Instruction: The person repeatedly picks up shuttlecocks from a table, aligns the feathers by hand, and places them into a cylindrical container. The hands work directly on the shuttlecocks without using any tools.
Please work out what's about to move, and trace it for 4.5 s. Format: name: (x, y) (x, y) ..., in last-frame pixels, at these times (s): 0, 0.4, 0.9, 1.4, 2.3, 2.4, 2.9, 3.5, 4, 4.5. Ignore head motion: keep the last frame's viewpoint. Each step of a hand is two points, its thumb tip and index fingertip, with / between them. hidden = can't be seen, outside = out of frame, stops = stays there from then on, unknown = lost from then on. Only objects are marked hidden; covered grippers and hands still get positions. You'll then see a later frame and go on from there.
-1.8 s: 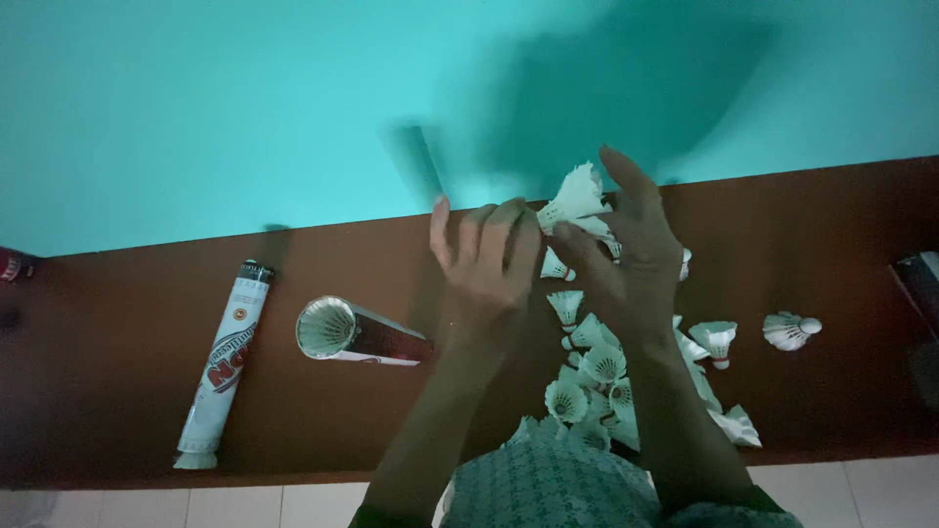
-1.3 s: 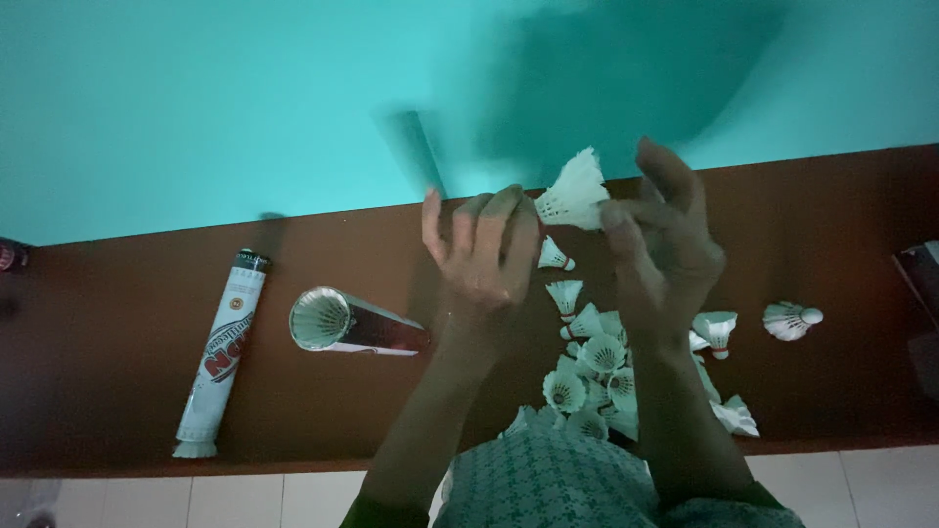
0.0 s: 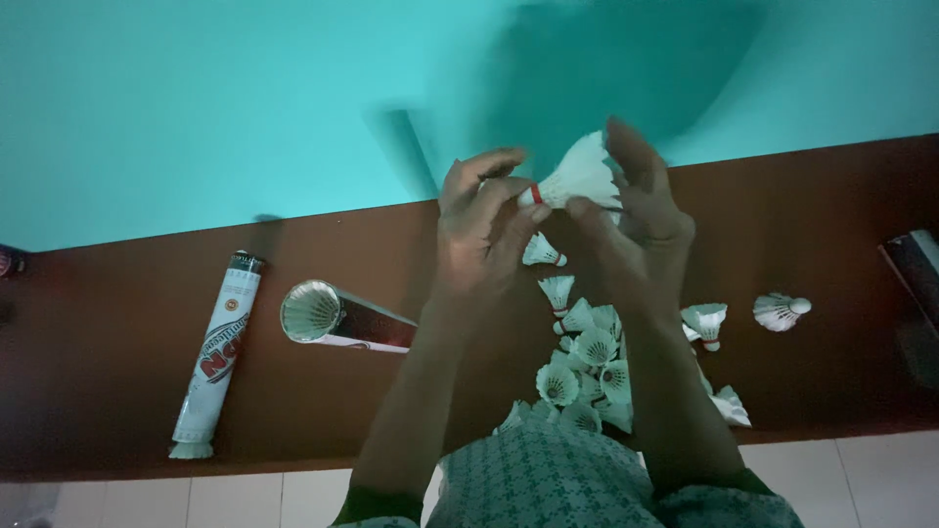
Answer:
left hand: (547, 199)/(535, 188) (542, 201)/(524, 189) (544, 203)/(526, 197) (554, 209)/(537, 188) (546, 203)/(550, 195) (536, 200)/(549, 198) (533, 211)/(534, 207) (529, 206)/(541, 222) (522, 200)/(535, 223) (520, 198)/(533, 221)
right hand: (564, 204)/(601, 150) (574, 201)/(595, 165) (607, 170)/(600, 178) (548, 191)/(575, 148) (585, 179)/(586, 172) (598, 172)/(593, 183) (583, 249)/(589, 176) (589, 213)/(592, 213) (576, 232)/(585, 184) (593, 210)/(592, 211)

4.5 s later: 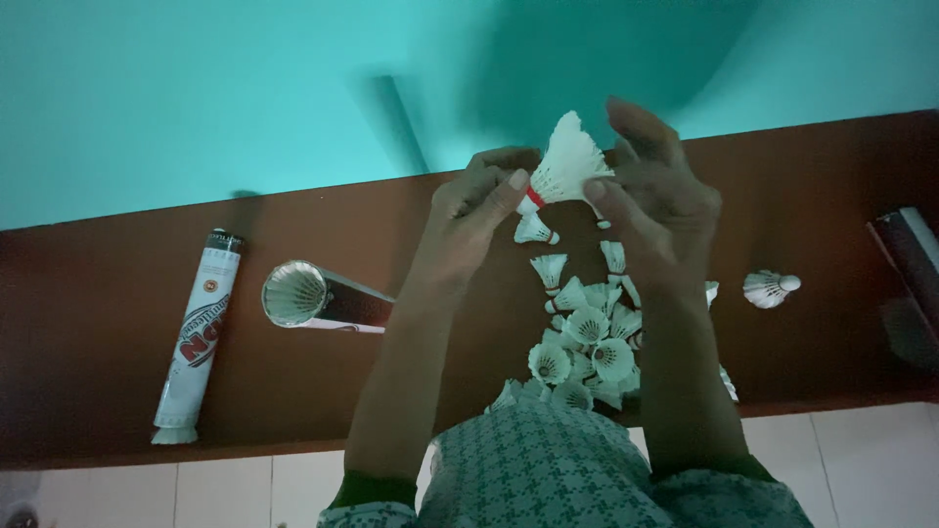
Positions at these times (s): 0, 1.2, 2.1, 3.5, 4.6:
white feather shuttlecock with red band: (565, 167) (586, 159) (586, 163) (582, 165) (595, 179)
left hand: (520, 179)/(533, 203) (563, 190)/(548, 167) (549, 196)/(543, 181) (534, 185)/(536, 195) (538, 189)/(543, 211)
right hand: (596, 191)/(595, 192) (575, 183)/(577, 182) (565, 211)/(572, 173) (580, 204)/(596, 149) (564, 223)/(580, 189)

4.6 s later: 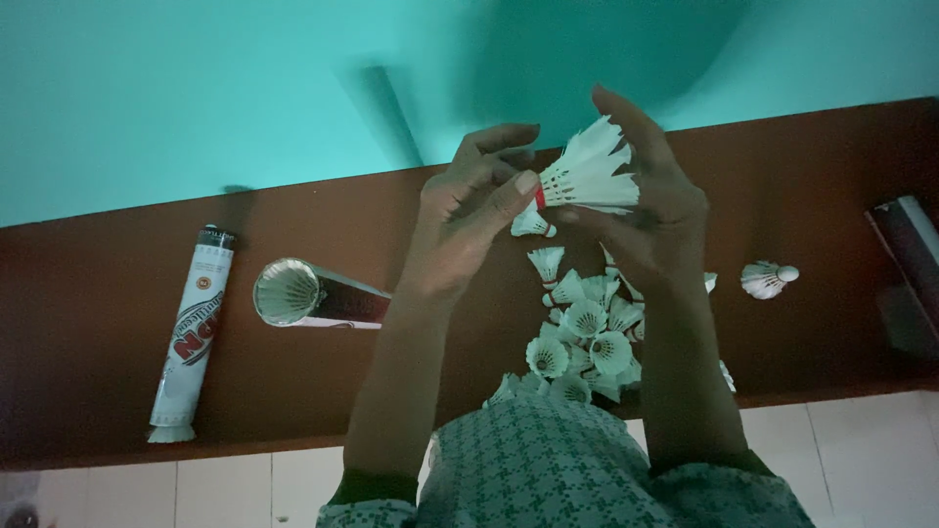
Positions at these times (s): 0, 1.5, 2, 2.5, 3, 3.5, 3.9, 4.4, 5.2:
white feather shuttlecock with red band: (587, 172) (574, 174) (556, 174) (569, 157) (594, 190) (620, 202) (600, 200) (577, 185) (532, 199)
left hand: (528, 183)/(534, 205) (528, 179)/(534, 189) (520, 197)/(521, 179) (546, 201)/(528, 164) (576, 224)/(559, 203) (563, 228)/(571, 235) (555, 227)/(562, 239) (533, 208)/(549, 219) (528, 231)/(537, 229)
right hand: (557, 217)/(572, 181) (616, 219)/(627, 172) (605, 193)/(614, 177) (640, 184)/(625, 115) (617, 198)/(579, 144) (584, 236)/(553, 172) (626, 212)/(597, 161) (589, 200)/(605, 146) (540, 240)/(547, 231)

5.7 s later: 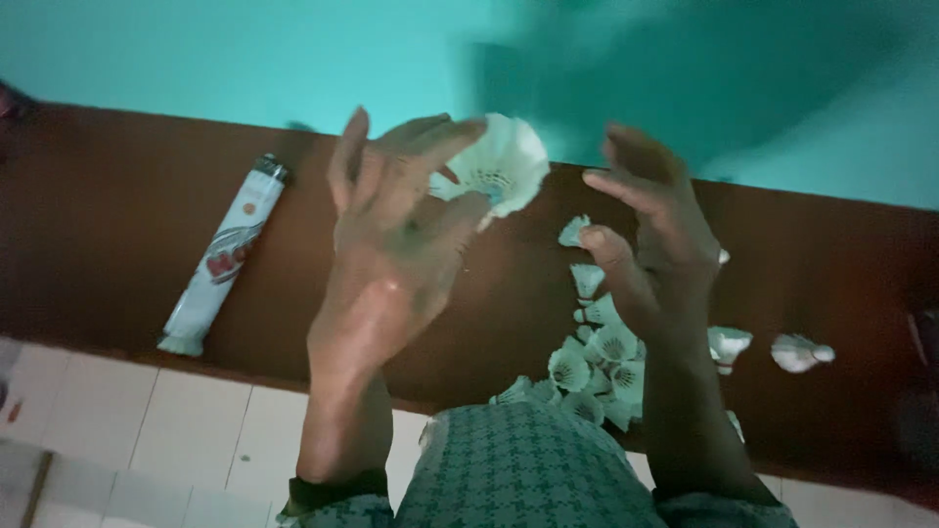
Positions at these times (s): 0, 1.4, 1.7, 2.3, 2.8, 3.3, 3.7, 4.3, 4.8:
white feather shuttlecock with red band: (493, 170) (409, 224) (419, 225) (430, 231) (385, 244) stops
white feather shuttlecock with red band: (568, 368) (568, 368) (568, 368) (568, 368) (568, 368) (568, 368) (587, 343) (632, 311) outside
left hand: (489, 213)/(495, 213) (404, 281)/(421, 270) (409, 273)/(433, 260) (434, 275)/(427, 277) (501, 325)/(490, 270) (547, 342)/(557, 329) (551, 347)/(544, 356) (543, 305)/(553, 299) (605, 297)/(604, 253)
right hand: (580, 235)/(588, 183) (423, 263)/(434, 249) (433, 254)/(436, 219) (442, 234)/(443, 218) (609, 246)/(590, 231) (580, 360)/(582, 335) (563, 341)/(568, 331) (621, 317)/(619, 323) (665, 259)/(662, 267)

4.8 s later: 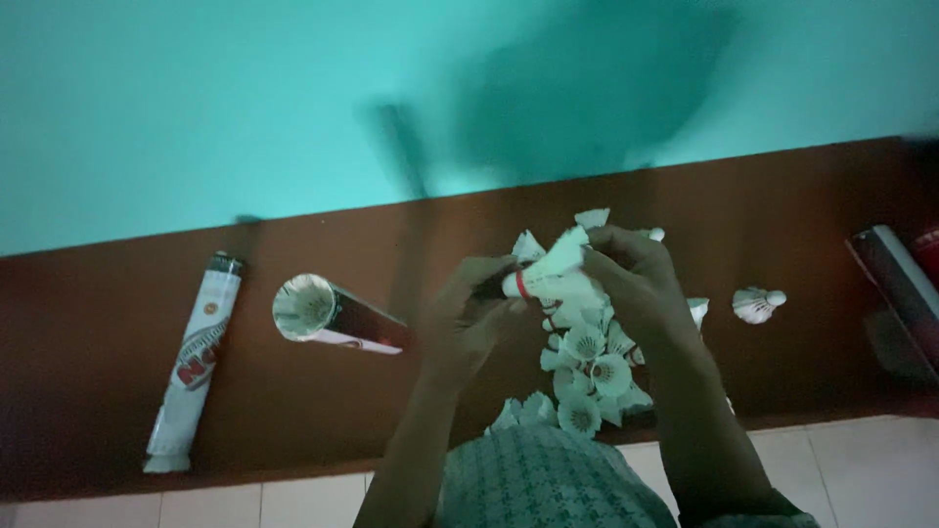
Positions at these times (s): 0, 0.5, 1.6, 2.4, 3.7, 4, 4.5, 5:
white feather shuttlecock with red band: (555, 273) (556, 176) (535, 169) (529, 171) (530, 165) (523, 168) (530, 166) (539, 167)
left hand: (525, 304)/(514, 264) (507, 196)/(499, 171) (502, 192)/(488, 171) (499, 197)/(483, 164) (508, 186)/(495, 154) (498, 179)/(485, 157) (508, 189)/(498, 165) (510, 182)/(507, 159)
right hand: (582, 252)/(583, 259) (514, 194)/(527, 137) (493, 197)/(540, 108) (513, 201)/(553, 91) (509, 181)/(558, 90) (523, 188)/(525, 161) (520, 187)/(549, 107) (525, 186)/(552, 95)

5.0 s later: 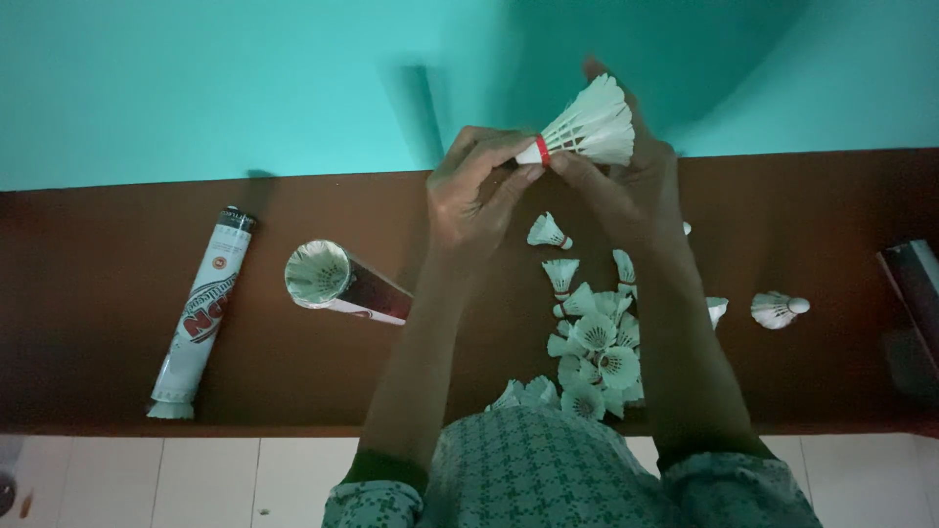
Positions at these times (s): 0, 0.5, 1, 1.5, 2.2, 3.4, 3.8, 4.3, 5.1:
white feather shuttlecock with red band: (585, 129) (590, 125) (587, 131) (586, 134) (584, 129) (591, 128) (585, 131) (584, 128) (566, 145)
left hand: (538, 158)/(538, 133) (539, 165)/(538, 142) (541, 162)/(539, 134) (536, 161)/(532, 147) (539, 162)/(533, 139) (545, 162)/(537, 135) (534, 162)/(531, 130) (538, 162)/(537, 138) (534, 185)/(521, 151)
right hand: (553, 163)/(590, 71) (555, 159)/(589, 70) (560, 162)/(594, 74) (554, 162)/(600, 69) (537, 162)/(590, 73) (547, 152)/(593, 59) (552, 168)/(550, 145) (552, 165)/(589, 61) (568, 170)/(573, 160)

